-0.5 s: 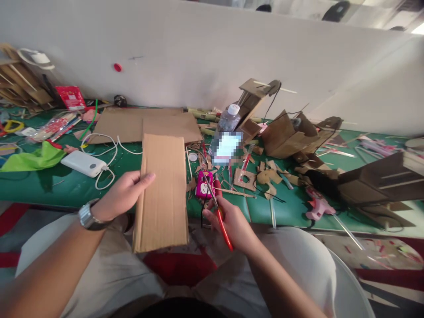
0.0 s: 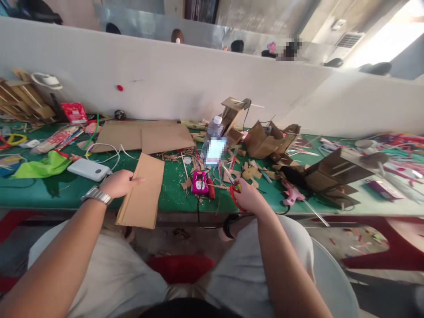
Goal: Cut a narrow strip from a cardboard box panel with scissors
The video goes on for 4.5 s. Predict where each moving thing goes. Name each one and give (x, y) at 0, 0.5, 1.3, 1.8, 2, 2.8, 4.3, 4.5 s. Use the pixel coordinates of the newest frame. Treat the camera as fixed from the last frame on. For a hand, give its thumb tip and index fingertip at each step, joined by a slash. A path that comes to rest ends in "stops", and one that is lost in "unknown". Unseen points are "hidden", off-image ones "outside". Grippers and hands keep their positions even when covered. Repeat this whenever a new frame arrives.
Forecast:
narrow cardboard box panel: (142, 191) (155, 193) (163, 195) stops
scissors with red and yellow handles: (233, 192) (250, 179) (247, 181) stops
left hand: (145, 179)/(130, 186) (153, 183)/(138, 192) (162, 185)/(149, 192) (163, 185)/(149, 190) (164, 184)/(150, 189) (158, 157)/(153, 149) unknown
right hand: (231, 188)/(233, 183) (248, 176)/(248, 173) (245, 178)/(248, 175) (245, 179)/(247, 175) (246, 180)/(246, 175) (242, 178)/(246, 174) unknown

